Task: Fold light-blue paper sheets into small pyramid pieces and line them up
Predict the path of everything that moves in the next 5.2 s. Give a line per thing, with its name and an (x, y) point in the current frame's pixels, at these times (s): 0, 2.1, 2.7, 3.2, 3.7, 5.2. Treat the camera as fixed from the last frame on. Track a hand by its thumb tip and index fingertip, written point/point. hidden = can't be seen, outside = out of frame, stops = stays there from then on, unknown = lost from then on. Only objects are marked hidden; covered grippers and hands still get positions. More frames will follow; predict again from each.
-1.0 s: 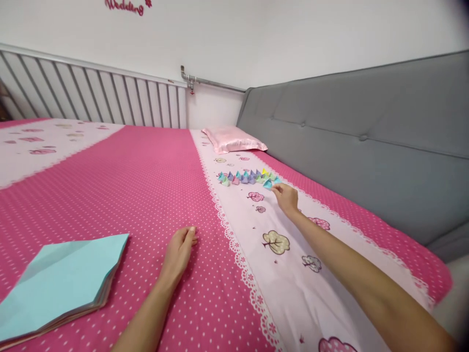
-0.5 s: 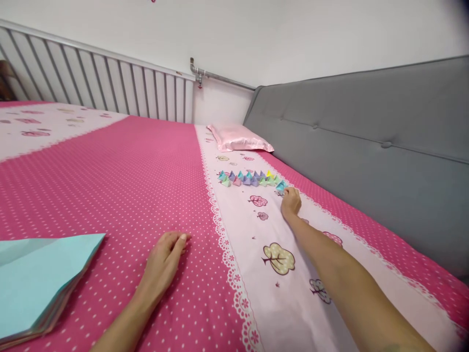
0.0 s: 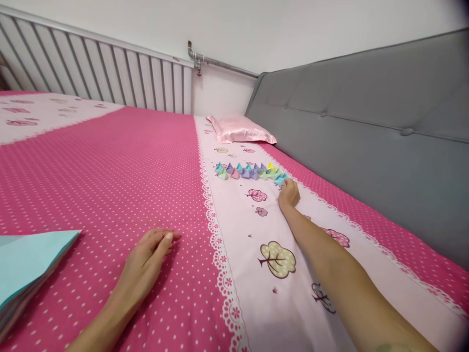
light-blue paper sheet: (26, 262) (26, 262) (26, 262) (26, 262) (26, 262) outside
right hand: (285, 184)/(284, 180) outside/(328, 312) outside/(333, 318) outside/(339, 320) outside/(350, 323) outside/(346, 335)

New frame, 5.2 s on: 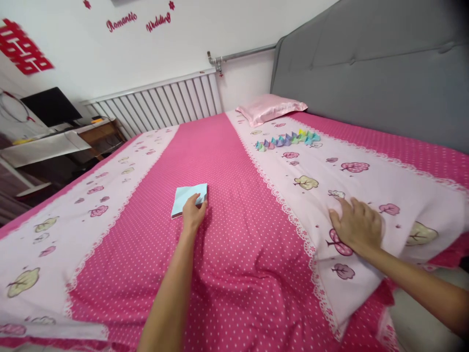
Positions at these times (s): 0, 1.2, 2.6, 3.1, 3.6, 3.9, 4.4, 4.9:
light-blue paper sheet: (188, 198) (226, 196) (246, 206) (238, 213) (239, 213) (244, 210) (238, 212) (247, 213)
left hand: (205, 201)/(201, 194) (240, 205)/(241, 195) (237, 220)/(232, 204) (236, 216)/(231, 205) (223, 225)/(218, 213) (243, 213)/(239, 197) (258, 205)/(249, 198) (242, 208)/(233, 200)
right hand: (334, 210)/(342, 200) (333, 209)/(342, 199) (209, 209)/(215, 198) (235, 211)/(239, 199) (247, 209)/(250, 197) (249, 209)/(251, 197) (254, 210)/(251, 198) (248, 210)/(252, 197)

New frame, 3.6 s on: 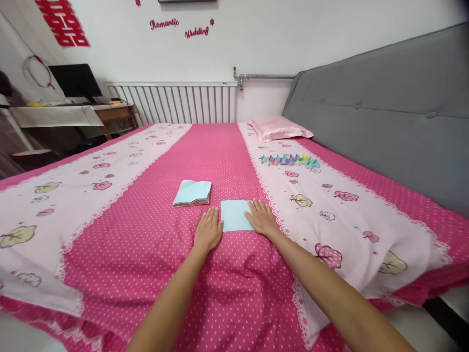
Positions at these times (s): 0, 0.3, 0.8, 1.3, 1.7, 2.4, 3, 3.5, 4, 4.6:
light-blue paper sheet: (236, 215) (242, 212) (235, 214) (243, 216) (241, 217) (239, 217) (248, 208) (242, 213) stops
left hand: (221, 221)/(218, 210) (244, 212)/(242, 199) (256, 210)/(249, 203) (241, 210)/(233, 201) (235, 211)/(226, 201) (216, 206)/(220, 203) (212, 204)/(217, 202) (214, 204)/(218, 202) (215, 205)/(219, 201) (254, 215)/(252, 205)

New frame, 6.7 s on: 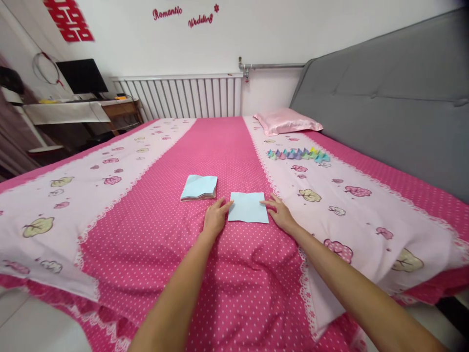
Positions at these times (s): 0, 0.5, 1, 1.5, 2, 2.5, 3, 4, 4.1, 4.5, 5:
light-blue paper sheet: (248, 207) (248, 203) (249, 206) (251, 197) (247, 203) (255, 216) (251, 215) (245, 209) (246, 211) (244, 209) (244, 205)
left hand: (225, 209)/(231, 201) (231, 209)/(237, 205) (231, 212)/(237, 210) (235, 212)/(228, 194) (234, 212)/(228, 195) (236, 217)/(242, 208) (237, 220)/(242, 218) (247, 217)/(248, 207) (248, 219)/(245, 206) (246, 220)/(233, 205) (236, 212)/(236, 201)
right hand: (270, 210)/(261, 201) (264, 208)/(259, 204) (263, 209)/(259, 204) (264, 201)/(262, 199) (261, 196)/(259, 196) (275, 214)/(264, 208) (267, 214)/(262, 210) (248, 216)/(245, 204) (248, 218)/(246, 204) (248, 217)/(249, 201) (256, 207)/(248, 202)

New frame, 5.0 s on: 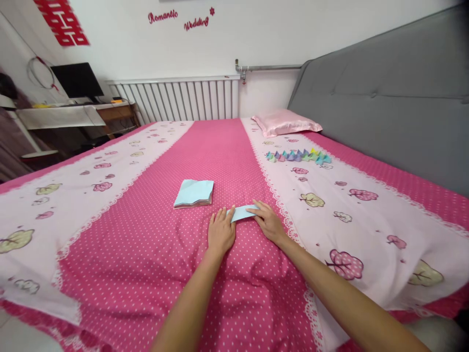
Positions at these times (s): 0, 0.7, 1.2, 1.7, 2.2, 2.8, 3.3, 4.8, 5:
light-blue paper sheet: (243, 212) (259, 164) (262, 169) (260, 174) (260, 175) (258, 171) (261, 177) (256, 168) (261, 170)
left hand: (233, 220)/(233, 207) (253, 170)/(258, 172) (259, 173)/(265, 175) (256, 173)/(254, 174) (250, 174)/(253, 172) (259, 171)/(257, 173) (259, 175)/(261, 180) (249, 168)/(250, 169) (257, 172)/(255, 172)
right hand: (255, 214)/(246, 209) (265, 158)/(270, 147) (264, 163)/(263, 161) (260, 172)/(257, 167) (265, 165)/(264, 167) (260, 164)/(261, 161) (259, 168)/(259, 170) (260, 165)/(259, 161) (262, 163)/(261, 163)

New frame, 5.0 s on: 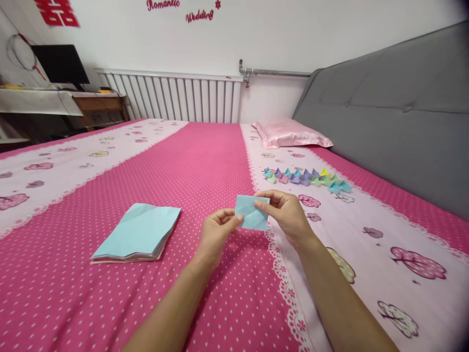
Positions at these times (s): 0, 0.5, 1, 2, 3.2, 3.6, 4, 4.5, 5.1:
light-blue paper sheet: (252, 213) (254, 220) (253, 224) (246, 214) (256, 222) (256, 223) (236, 211) (234, 209) (234, 202)
left hand: (245, 215)/(243, 212) (248, 220)/(250, 220) (247, 221)/(249, 223) (235, 209)/(237, 211) (240, 209)/(250, 209) (252, 225)/(257, 209) (234, 208)/(243, 211) (229, 207)/(237, 204) (241, 212)/(247, 212)
right hand: (255, 203)/(254, 198) (251, 215)/(245, 216) (258, 212)/(254, 214) (267, 203)/(263, 197) (250, 214)/(246, 199) (250, 207)/(250, 203) (251, 213)/(243, 193) (252, 225)/(240, 213) (244, 212)/(248, 212)

